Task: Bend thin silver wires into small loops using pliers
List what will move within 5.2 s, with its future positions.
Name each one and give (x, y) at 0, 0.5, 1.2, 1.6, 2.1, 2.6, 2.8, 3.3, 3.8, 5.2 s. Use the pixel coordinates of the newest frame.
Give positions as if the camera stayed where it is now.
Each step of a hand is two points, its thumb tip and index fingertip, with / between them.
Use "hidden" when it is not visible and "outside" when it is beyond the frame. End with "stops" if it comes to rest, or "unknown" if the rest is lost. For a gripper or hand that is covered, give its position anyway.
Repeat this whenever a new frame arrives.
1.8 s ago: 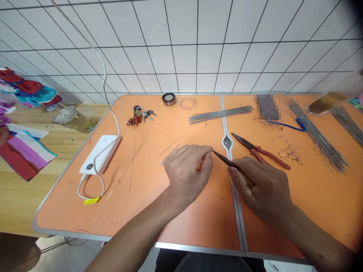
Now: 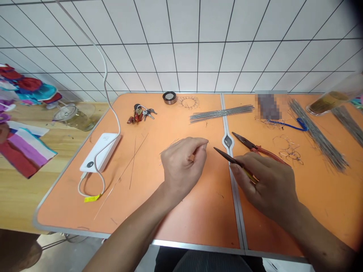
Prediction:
yellow-handled pliers: (236, 162) (234, 162) (234, 162) (234, 162) (236, 164) (236, 165) (237, 162) (218, 166) hidden (217, 169)
short thin silver wire: (208, 141) (211, 146) (211, 146) (211, 146) (214, 148) (214, 150) (199, 135) (206, 145) (240, 183) hidden
left hand: (198, 144)/(208, 148) (204, 148)/(213, 152) (204, 149)/(213, 153) (204, 149)/(212, 154) (207, 151)/(214, 154) (204, 150)/(212, 154) (194, 139)/(201, 141) (209, 143)/(204, 140) (252, 192)/(237, 191) (239, 178)/(243, 181)
right hand: (235, 163)/(233, 167) (233, 163)/(230, 166) (232, 164)/(230, 166) (232, 163)/(230, 167) (236, 165)/(234, 171) (233, 169)/(233, 177) (233, 166)/(234, 173) (213, 167)/(217, 162) (240, 186)/(237, 182) (271, 195)/(269, 203)

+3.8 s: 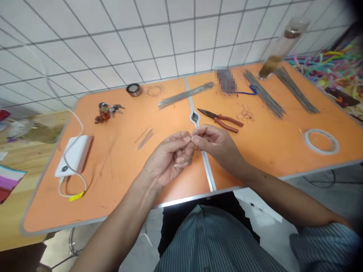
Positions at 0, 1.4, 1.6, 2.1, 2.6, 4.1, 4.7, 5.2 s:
short thin silver wire: (191, 138) hidden hidden hidden (230, 147) (168, 109) (170, 110) (172, 102)
thin silver wire ring: hidden (217, 154) (217, 154) (217, 153) (220, 152) (160, 127) (169, 128) (169, 126)
left hand: (197, 140)/(189, 144) (205, 143)/(208, 145) (203, 143)/(205, 145) (219, 163)/(219, 169) (215, 156)/(215, 159) (159, 113)/(157, 121) (165, 117)/(166, 117) (169, 120)/(167, 120)
right hand: (190, 140)/(192, 140) (232, 150)/(232, 157) (236, 151)/(234, 156) (236, 146)/(237, 151) (237, 147)/(238, 149) (169, 106)/(171, 102) (165, 98)/(177, 100) (164, 106)/(176, 104)

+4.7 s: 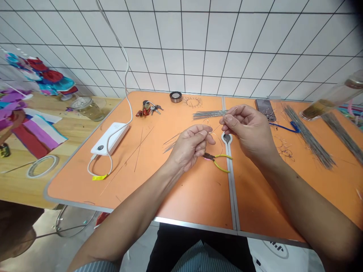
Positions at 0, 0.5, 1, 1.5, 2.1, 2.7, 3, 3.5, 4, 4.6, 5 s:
short thin silver wire: (219, 126) (224, 119) (216, 129) (216, 128) (217, 127) (225, 117) (226, 117) (222, 125) (223, 122) (231, 114) (220, 122)
thin silver wire ring: (212, 142) (212, 140) (212, 137) (212, 137) (213, 138) (213, 139) (214, 139) (215, 141) (217, 145) (215, 143) (208, 134)
left hand: (212, 131)/(210, 131) (215, 135)/(210, 134) (217, 133)/(211, 134) (217, 133)/(211, 135) (218, 135)/(212, 136) (218, 133)/(211, 135) (219, 134)/(211, 135) (220, 135)/(213, 139) (223, 138)/(217, 142) (219, 135)/(214, 138) (206, 126)/(204, 128)
right hand: (221, 114)/(228, 118) (217, 121)/(224, 122) (216, 125)/(220, 126) (214, 125)/(220, 126) (214, 124)/(222, 125) (213, 125)/(221, 126) (213, 125)/(223, 126) (214, 126)/(223, 126) (216, 129)/(224, 128) (218, 120)/(227, 122) (224, 122)/(230, 123)

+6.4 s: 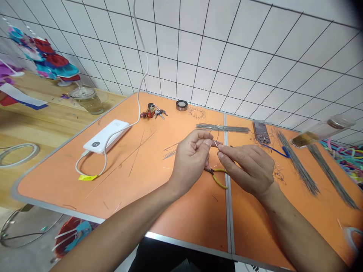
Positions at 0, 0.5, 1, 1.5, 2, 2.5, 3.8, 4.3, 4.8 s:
short thin silver wire: (216, 145) (214, 145) (223, 141) (221, 144) (218, 149) (219, 144) (232, 139) (230, 142) (218, 149)
thin silver wire ring: (212, 147) (211, 147) (211, 152) (209, 155) (209, 154) (209, 153) (201, 191) (193, 185) (193, 185)
left hand: (212, 139)/(212, 141) (212, 138)/(210, 139) (216, 144)/(213, 144) (217, 144)/(210, 146) (216, 143)/(205, 147) (218, 143)/(211, 145) (215, 182)/(209, 184) (218, 172)/(216, 173) (216, 148)/(213, 151)
right hand: (224, 154)/(220, 162) (223, 155)/(219, 164) (228, 149)/(229, 152) (228, 152)/(225, 156) (227, 155)/(220, 163) (225, 150)/(226, 152) (233, 135)/(239, 138) (231, 139)/(237, 141) (220, 146)/(227, 148)

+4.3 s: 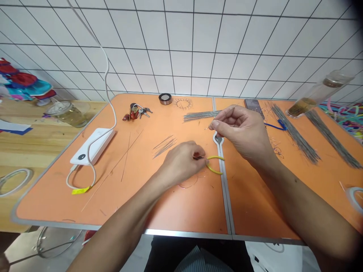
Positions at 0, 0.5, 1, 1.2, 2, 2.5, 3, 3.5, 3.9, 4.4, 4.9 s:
yellow-handled pliers: (211, 162) (211, 162) (211, 162) (206, 160) (194, 137) (218, 126) (209, 135) (209, 132) (213, 129) stops
short thin silver wire: (210, 126) (200, 137) (190, 123) (196, 124) (189, 133) (197, 134) (197, 143) (195, 137) (197, 146) (202, 142) (191, 130)
left hand: (207, 159)/(205, 162) (198, 135)/(196, 139) (182, 118)/(172, 126) (181, 122)/(174, 126) (191, 127)/(188, 133) (192, 130)/(186, 133) (195, 135)/(192, 138) (192, 127)/(184, 131) (201, 137)/(198, 128) (203, 142)/(202, 135) (190, 131)/(190, 134)
right hand: (210, 123)/(217, 124) (201, 133)/(208, 133) (214, 155)/(214, 157) (211, 153)/(217, 152) (188, 152)/(191, 149) (203, 131)/(209, 135) (198, 143)/(203, 146) (198, 138)/(200, 141) (202, 135)/(202, 139) (204, 134)/(207, 140) (203, 130)/(210, 136)

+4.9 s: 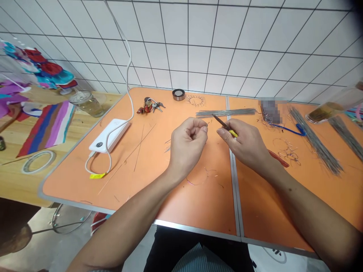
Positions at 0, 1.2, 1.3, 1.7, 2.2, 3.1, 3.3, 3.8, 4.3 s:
left hand: (207, 128)/(207, 131) (197, 128)/(204, 129) (200, 127)/(205, 128) (201, 127)/(206, 129) (199, 127)/(205, 128) (199, 128)/(206, 129) (200, 128)/(206, 129) stops
right hand: (219, 129)/(225, 135) (216, 132)/(224, 142) (217, 133)/(223, 142) (216, 132)/(222, 140) (216, 133)/(222, 140) (216, 133)/(223, 143) (217, 134)/(226, 146) (217, 133)/(231, 146) (218, 134)/(232, 146)

